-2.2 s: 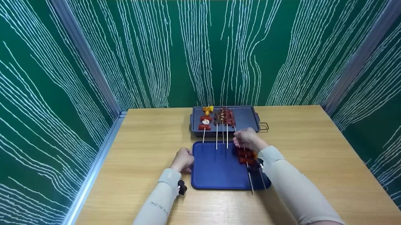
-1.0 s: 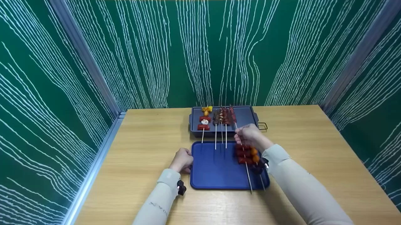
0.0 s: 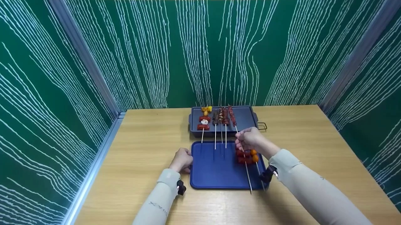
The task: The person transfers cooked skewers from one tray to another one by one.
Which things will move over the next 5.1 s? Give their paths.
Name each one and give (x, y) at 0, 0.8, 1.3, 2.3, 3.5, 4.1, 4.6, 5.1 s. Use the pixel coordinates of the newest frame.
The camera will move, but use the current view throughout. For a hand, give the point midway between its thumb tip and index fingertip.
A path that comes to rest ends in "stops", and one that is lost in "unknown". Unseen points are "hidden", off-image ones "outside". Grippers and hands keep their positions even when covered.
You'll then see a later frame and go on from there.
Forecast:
thin red meat skewer: (234, 122) (235, 128) (236, 132) (237, 147) (234, 158) stops
right hand: (245, 137) (246, 145) (249, 151) (248, 165) (244, 173) (243, 175) (243, 176) (245, 163)

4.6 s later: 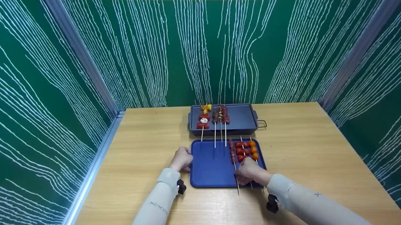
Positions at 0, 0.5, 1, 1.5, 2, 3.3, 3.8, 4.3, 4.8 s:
right hand: (244, 174) (245, 161) (243, 148) (240, 136) (238, 132) (232, 133) (233, 133) (234, 132) (236, 131)

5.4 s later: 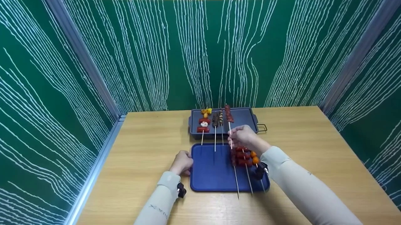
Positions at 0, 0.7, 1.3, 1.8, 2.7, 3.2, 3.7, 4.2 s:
chunky red meat skewer: (229, 119) (230, 126) (230, 134) (231, 144) (230, 156) (227, 157) stops
right hand: (237, 134) (239, 143) (240, 155) (242, 165) (240, 176) stops

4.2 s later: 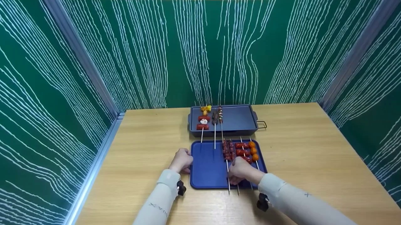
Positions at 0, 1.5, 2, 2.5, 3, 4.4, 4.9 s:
dark meat skewer with pale slices: (221, 119) (221, 119) (221, 119) (221, 119) (221, 119) (224, 114) (227, 113)
right hand: (237, 174) (238, 136) (235, 133) (231, 135) (228, 135) (231, 131) (235, 130)

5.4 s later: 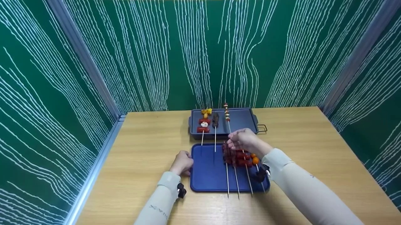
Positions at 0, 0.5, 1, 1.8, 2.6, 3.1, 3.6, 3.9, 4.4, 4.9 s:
dark meat skewer with pale slices: (227, 118) (227, 123) (228, 129) (229, 136) (227, 155) (223, 158) stops
right hand: (238, 137) (239, 144) (241, 151) (244, 160) (243, 177) (236, 180) (229, 179) (228, 181) stops

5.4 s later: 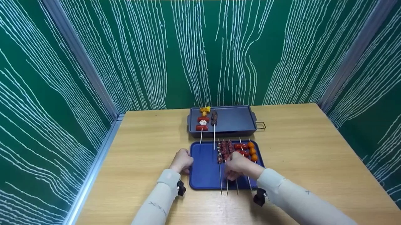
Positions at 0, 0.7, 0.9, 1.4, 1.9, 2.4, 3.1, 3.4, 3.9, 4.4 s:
left hand: (196, 158) (196, 159) (197, 155) (200, 140) (204, 135) (210, 137) (213, 134) (214, 133) (213, 131) (208, 133)
right hand: (234, 169) (257, 150) (265, 151) (271, 159) stops

